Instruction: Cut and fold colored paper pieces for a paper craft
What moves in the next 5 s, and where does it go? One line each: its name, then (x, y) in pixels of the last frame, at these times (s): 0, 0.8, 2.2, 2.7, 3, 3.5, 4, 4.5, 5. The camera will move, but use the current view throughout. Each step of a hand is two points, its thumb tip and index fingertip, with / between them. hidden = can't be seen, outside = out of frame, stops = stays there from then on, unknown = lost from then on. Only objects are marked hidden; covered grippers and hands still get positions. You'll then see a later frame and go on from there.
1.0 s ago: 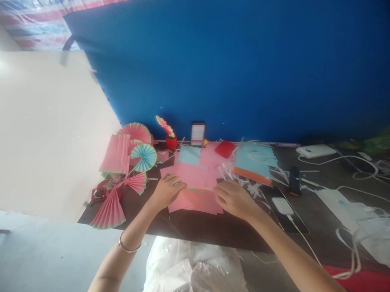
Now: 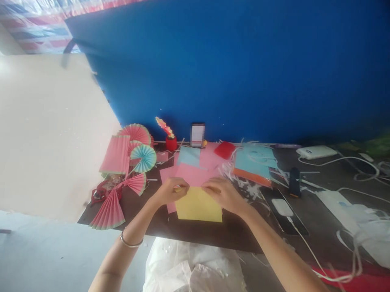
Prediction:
yellow paper sheet: (199, 204) (212, 199) (189, 182) stops
left hand: (186, 188)/(189, 192) (164, 181)/(167, 182) (177, 200)/(182, 198) (176, 195)/(182, 195) (176, 193)/(180, 194) (177, 191)/(176, 193) (173, 190)/(176, 188) (180, 202)/(187, 192) (191, 206)/(193, 194)
right hand: (203, 186)/(201, 191) (220, 184)/(216, 185) (199, 197)/(199, 201) (193, 195)/(194, 199) (193, 192)/(192, 195) (193, 192)/(194, 194) (193, 191)/(195, 193) (198, 190)/(200, 192) (195, 198)/(193, 191)

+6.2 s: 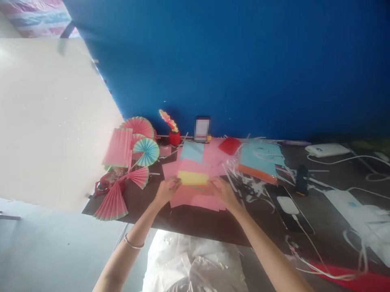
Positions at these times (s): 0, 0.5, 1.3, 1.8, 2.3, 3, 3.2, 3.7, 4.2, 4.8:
yellow paper sheet: (194, 178) (193, 173) (198, 191) (200, 187) (200, 185) (199, 190) (203, 192) (202, 198) (202, 196) (201, 192)
left hand: (181, 183)/(182, 183) (176, 171)/(177, 170) (190, 163)/(189, 171) (188, 166)/(189, 172) (185, 166)/(187, 171) (196, 170)/(199, 170) (196, 169)/(199, 168) (197, 170)/(198, 173) (197, 171)/(198, 175) (196, 172)/(199, 176)
right hand: (210, 182)/(208, 183) (221, 173)/(218, 180) (210, 178)/(206, 181) (218, 173)/(215, 174) (226, 171)/(217, 169) (204, 177)/(203, 175) (206, 171)/(204, 176) (206, 174)/(204, 178) stops

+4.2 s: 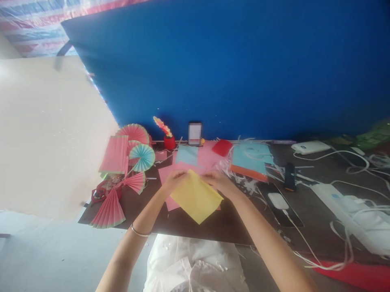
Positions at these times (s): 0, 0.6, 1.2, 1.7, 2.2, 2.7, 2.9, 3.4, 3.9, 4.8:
left hand: (190, 173)/(191, 177) (190, 173)/(192, 178) (190, 171)/(191, 177) (190, 171)/(192, 177) (191, 174)/(194, 176) (192, 174)/(193, 178) (191, 173)/(193, 177) (191, 174)/(192, 180) (187, 173)/(188, 177) (177, 169)/(182, 169)
right hand: (199, 177)/(197, 181) (198, 177)/(196, 179) (200, 180)/(194, 177) (198, 177)/(195, 178) (197, 177)/(194, 179) (197, 179)/(193, 179) (195, 178)/(193, 179) (195, 177)/(194, 182) (201, 179)/(200, 182) (205, 177)/(206, 182)

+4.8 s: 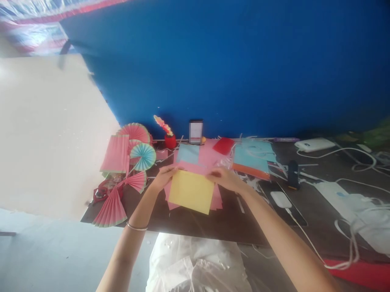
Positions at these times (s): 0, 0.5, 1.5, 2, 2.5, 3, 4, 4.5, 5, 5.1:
yellow paper sheet: (191, 191) (194, 188) (192, 186) (194, 188) (194, 189) (199, 202) (191, 189) (198, 192) (201, 189) (204, 188)
left hand: (178, 168)/(183, 168) (178, 171)/(183, 166) (177, 167)/(182, 167) (177, 168)/(183, 170) (182, 173)/(184, 176) (190, 177)/(192, 179) (180, 169)/(180, 172) (195, 175)/(196, 178) (187, 174)/(188, 177) (184, 173)/(186, 175)
right hand: (206, 176)/(207, 181) (211, 172)/(208, 171) (212, 173)/(207, 170) (212, 174)/(207, 170) (210, 172)/(204, 167) (194, 174)/(192, 179) (214, 169)/(212, 171) (203, 174)/(200, 176) (209, 173)/(206, 175) (212, 171)/(209, 173)

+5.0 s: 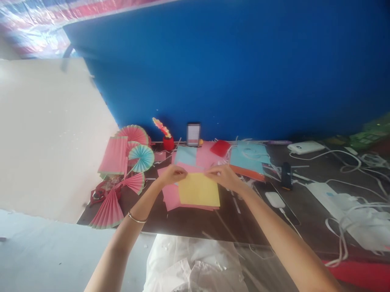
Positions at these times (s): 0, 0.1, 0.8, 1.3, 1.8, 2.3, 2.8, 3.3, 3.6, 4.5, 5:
yellow paper sheet: (199, 190) (201, 188) (205, 189) (206, 186) (199, 184) (199, 186) (200, 188) (195, 185) (197, 182) (199, 189) (195, 189)
left hand: (185, 174)/(186, 178) (182, 174)/(184, 176) (187, 173)/(188, 175) (174, 168)/(177, 167) (186, 170)/(187, 166) (185, 171)/(186, 167) (185, 168)/(187, 170) (191, 163)/(191, 160) (199, 167)/(198, 165) (200, 166)/(199, 168) (195, 162)/(192, 168)
right hand: (206, 173)/(203, 175) (209, 172)/(206, 174) (212, 172)/(209, 173) (218, 172)/(215, 173) (216, 176)/(213, 172) (216, 174)/(213, 172) (215, 172)/(212, 172) (208, 171)/(203, 169) (203, 168)/(198, 165) (204, 166)/(201, 167) (207, 178)/(204, 175)

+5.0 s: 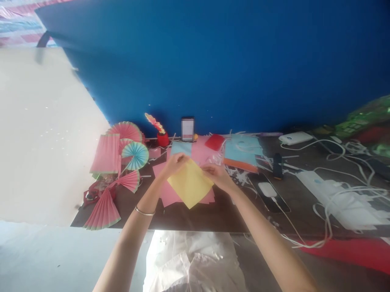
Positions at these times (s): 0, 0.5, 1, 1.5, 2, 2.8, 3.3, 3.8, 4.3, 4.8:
yellow paper sheet: (190, 183) (186, 184) (185, 162) (191, 180) (187, 181) (183, 192) (184, 193) (184, 194) stops
left hand: (189, 157)/(187, 163) (182, 156)/(183, 160) (202, 180)/(201, 165) (185, 160)/(187, 166) (184, 162)/(183, 160) (187, 169)/(188, 172) (186, 171)/(190, 172) (186, 171)/(189, 174) stops
right hand: (201, 172)/(199, 169) (207, 179)/(203, 174) (205, 173)/(201, 170) (208, 168)/(204, 167) (203, 179)/(202, 181) (189, 168)/(187, 170) stops

